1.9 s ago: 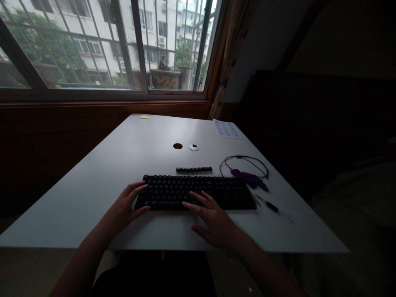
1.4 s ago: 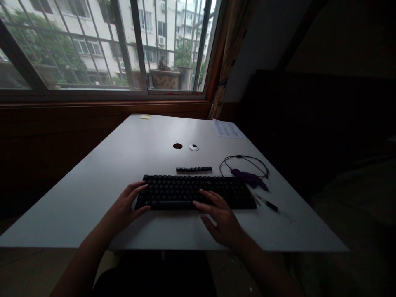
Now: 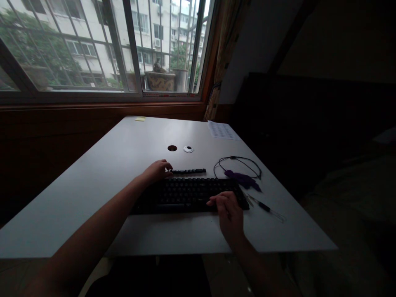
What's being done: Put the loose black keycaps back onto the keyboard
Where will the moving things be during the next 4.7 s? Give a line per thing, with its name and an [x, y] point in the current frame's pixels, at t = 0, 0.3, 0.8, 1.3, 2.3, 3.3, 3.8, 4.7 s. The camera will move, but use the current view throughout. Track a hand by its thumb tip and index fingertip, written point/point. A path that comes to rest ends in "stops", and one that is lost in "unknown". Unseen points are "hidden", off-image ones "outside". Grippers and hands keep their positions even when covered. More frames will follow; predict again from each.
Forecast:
black keycap: [171, 172] [171, 171] [172, 177] [169, 181] [173, 184] [178, 189] [197, 187] [196, 206]
left hand: [172, 174]/[172, 172] [171, 172]/[171, 172] [170, 180]/[171, 177] [169, 184]/[168, 180] [172, 189]/[172, 184] [175, 197]/[173, 190] [159, 179]/[160, 178] [160, 181]/[162, 179]
right hand: [219, 200]/[210, 204] [219, 200]/[211, 203] [210, 201]/[204, 202] [185, 195]/[178, 181] [185, 196]/[177, 185] [182, 195]/[179, 190] [201, 191]/[197, 183] [200, 209]/[195, 206]

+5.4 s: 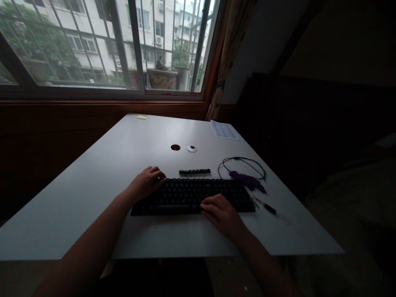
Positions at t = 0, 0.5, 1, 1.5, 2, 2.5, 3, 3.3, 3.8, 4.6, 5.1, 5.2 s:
right hand: [204, 212]/[200, 208] [207, 207]/[202, 199] [210, 207]/[207, 204] [205, 210]/[201, 207] [204, 212]/[200, 208] [212, 213]/[208, 212] [215, 223]/[206, 211] [215, 222]/[205, 209] stops

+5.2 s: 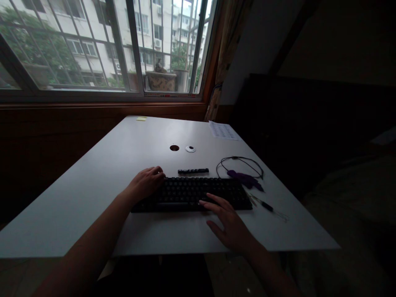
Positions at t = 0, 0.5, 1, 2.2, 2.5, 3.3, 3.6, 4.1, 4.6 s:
black keycap: [180, 172] [180, 172] [180, 172] [179, 171] [181, 169] [185, 180] [184, 181] [178, 186] [176, 185]
left hand: [163, 180]/[165, 180] [163, 179]/[165, 178] [164, 179]/[164, 180] [157, 178]/[158, 179] [158, 178]/[158, 179] [162, 177]/[163, 177] [173, 188]/[174, 182] [174, 192]/[177, 188] [174, 191]/[174, 188]
right hand: [211, 221]/[203, 205] [211, 221]/[203, 208] [214, 215]/[209, 208] [181, 172]/[179, 169] [183, 172]/[181, 169] [189, 187]/[188, 176] [186, 188]/[187, 179] [182, 192]/[183, 188] [182, 192]/[179, 183]

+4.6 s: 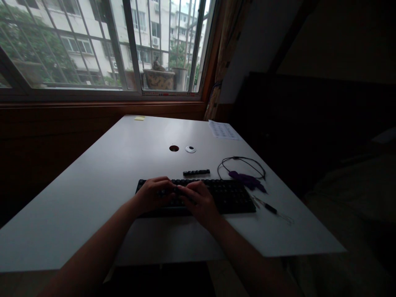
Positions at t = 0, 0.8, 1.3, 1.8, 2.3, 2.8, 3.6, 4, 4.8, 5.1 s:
black keycap: [176, 189] [176, 189] [178, 191] [188, 190] [210, 206] [210, 206] [208, 209] stops
left hand: [174, 195]/[175, 191] [173, 192]/[175, 189] [174, 195]/[175, 193] [173, 192]/[176, 189] [159, 179]/[161, 180] stops
right hand: [183, 196]/[179, 187] [183, 197]/[178, 186] [183, 194]/[181, 188] [191, 193]/[187, 186] [215, 210]/[210, 203] [215, 209]/[211, 203] [213, 211]/[209, 207] stops

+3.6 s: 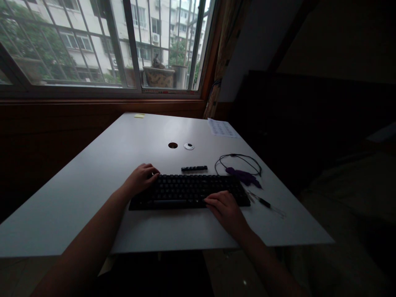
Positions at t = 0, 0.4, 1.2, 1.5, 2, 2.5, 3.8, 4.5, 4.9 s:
right hand: [209, 204]/[205, 201] [209, 205]/[205, 201] [209, 203]/[204, 199] [209, 204]/[205, 199] [210, 205]/[205, 202] [210, 204]/[205, 199] [209, 208]/[205, 204] [214, 212]/[206, 208] [215, 211]/[207, 204]

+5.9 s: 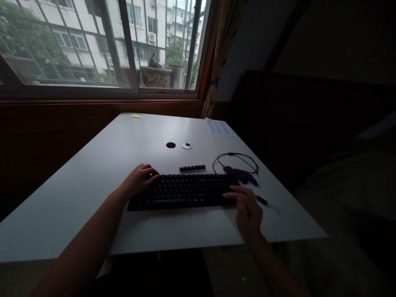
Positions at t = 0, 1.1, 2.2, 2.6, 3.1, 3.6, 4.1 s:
black keycap: [182, 168] [182, 169] [213, 198] [210, 200] stops
right hand: [238, 198]/[228, 197] [183, 169]/[181, 167] [216, 200]/[212, 198] [213, 201]/[209, 199] [213, 201]/[208, 199] [214, 201]/[208, 200] [215, 208]/[211, 194]

